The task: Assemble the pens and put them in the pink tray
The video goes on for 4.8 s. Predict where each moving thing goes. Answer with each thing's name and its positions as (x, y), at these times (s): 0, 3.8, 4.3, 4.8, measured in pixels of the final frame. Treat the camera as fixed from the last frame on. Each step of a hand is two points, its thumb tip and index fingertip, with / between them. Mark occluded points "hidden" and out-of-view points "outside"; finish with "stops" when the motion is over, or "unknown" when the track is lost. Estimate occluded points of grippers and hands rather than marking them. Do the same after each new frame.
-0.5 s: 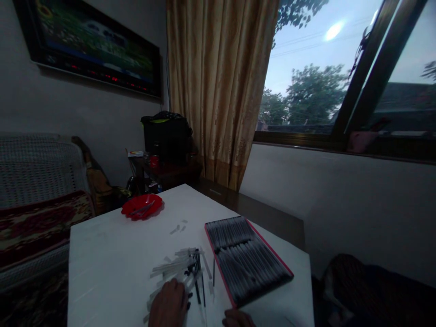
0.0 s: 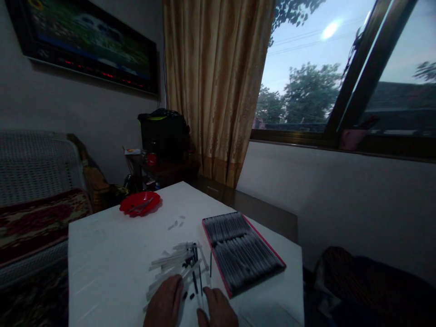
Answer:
translucent pen: hidden (186, 294) (196, 317) (197, 305)
left hand: (180, 291)/(182, 279) (195, 308)/(201, 309) outside/(203, 305) (189, 317)/(193, 309)

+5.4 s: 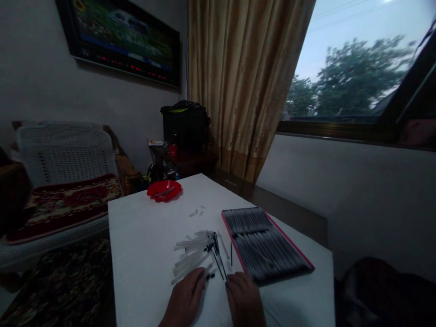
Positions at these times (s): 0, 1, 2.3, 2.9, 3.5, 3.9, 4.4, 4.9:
translucent pen: hidden (219, 284) (222, 291) (222, 298) stops
left hand: (204, 281)/(206, 271) (212, 294)/(217, 281) (214, 299)/(220, 290) (216, 304)/(222, 297) (215, 302)/(221, 295) (216, 303)/(222, 296) (217, 305)/(223, 296) (217, 302)/(222, 293)
right hand: (232, 286)/(225, 284) (234, 279)/(232, 287) (231, 296)/(223, 290) (228, 290)/(227, 309) (230, 296)/(227, 298) (230, 292)/(226, 292) (229, 291)/(229, 310) (231, 295)/(228, 301)

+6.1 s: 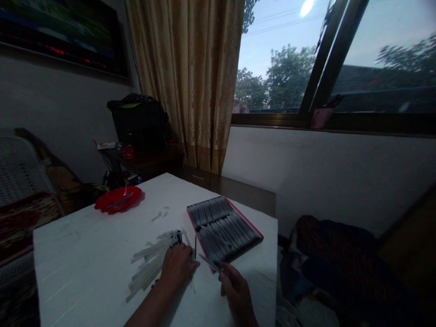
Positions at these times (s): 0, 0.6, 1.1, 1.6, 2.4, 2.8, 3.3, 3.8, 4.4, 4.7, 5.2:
translucent pen: (211, 263) (202, 271) (201, 274) (197, 277) (191, 289) (188, 288) (205, 261) (218, 245) hidden hidden hidden
clear pen cap: hidden (189, 265) (187, 268) (183, 270) (181, 287) (180, 287) (193, 255) hidden hidden hidden hidden
left hand: (196, 263)/(193, 256) (183, 271)/(186, 264) (183, 272)/(185, 268) (180, 261)/(176, 263) (183, 282)/(181, 283) (179, 283)/(178, 286) (175, 276)/(175, 272) (177, 279)/(176, 276) (176, 278)/(177, 277) (178, 280)/(177, 278) (156, 272)/(160, 268)
right hand: (220, 274)/(217, 268) (214, 278)/(209, 275) (214, 281)/(208, 278) (213, 284)/(206, 280) (204, 295)/(199, 296) (199, 292)/(197, 300) (220, 267)/(216, 267) (217, 244)/(216, 243) (223, 240)/(221, 238) (217, 244)/(216, 248) (200, 285)/(193, 287)

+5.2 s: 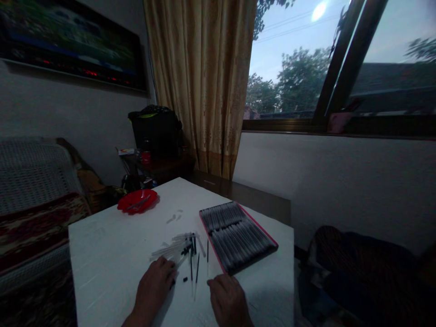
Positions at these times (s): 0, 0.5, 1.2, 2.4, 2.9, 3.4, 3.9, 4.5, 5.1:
translucent pen barrel: hidden hidden (207, 291) (217, 280) (219, 278) (221, 275) (221, 276) (213, 286) (216, 281)
black ink refill: (191, 269) (191, 269) (191, 269) (191, 269) (195, 264) (193, 285) (193, 286) hidden hidden
left hand: (172, 271)/(175, 268) (172, 266)/(176, 266) (196, 305)/(200, 297) (186, 279)/(189, 274) (183, 274)/(186, 273) (173, 298)/(180, 292) (171, 302)/(180, 294) (194, 278)/(197, 274) (180, 273)/(179, 269)
right hand: (215, 287)/(208, 289) (215, 287)/(206, 287) (219, 278)/(215, 287) (220, 273)/(217, 280) (222, 272)/(217, 278) (228, 271)/(221, 274) (228, 271)/(221, 274) (217, 282)/(210, 284) (223, 273)/(221, 271)

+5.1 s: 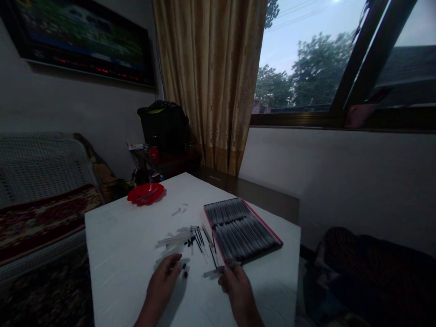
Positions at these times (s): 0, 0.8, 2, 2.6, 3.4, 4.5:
translucent pen barrel: (217, 272) (215, 271) (210, 274) (208, 274) (201, 278) (200, 279)
small black pen plug: (184, 266) (186, 269) (192, 275) (192, 277) hidden hidden
left hand: (183, 262)/(183, 258) (190, 269)/(190, 275) (192, 273)/(194, 272) (193, 276)/(192, 275) (185, 273)/(183, 272) (180, 271)/(179, 271)
right hand: (225, 265)/(223, 263) (224, 265)/(223, 266) (223, 268)/(221, 268) (219, 269)/(219, 268) (209, 274)/(213, 290) (212, 276)/(212, 295)

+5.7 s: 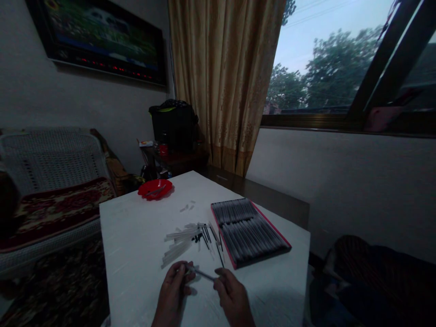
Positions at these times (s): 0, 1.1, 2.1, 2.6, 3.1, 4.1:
translucent pen barrel: (204, 274) (208, 271) (221, 256) (221, 258) (220, 260) (205, 279)
clear pen cap: hidden hidden hidden hidden (199, 240) (196, 274)
left hand: (186, 264)/(185, 263) (193, 268)/(191, 266) (192, 222)/(190, 219) (193, 218)/(192, 216) (198, 239)/(199, 237) (192, 273)/(196, 272)
right hand: (215, 278)/(214, 278) (221, 271)/(221, 269) (226, 264)/(216, 264) unknown

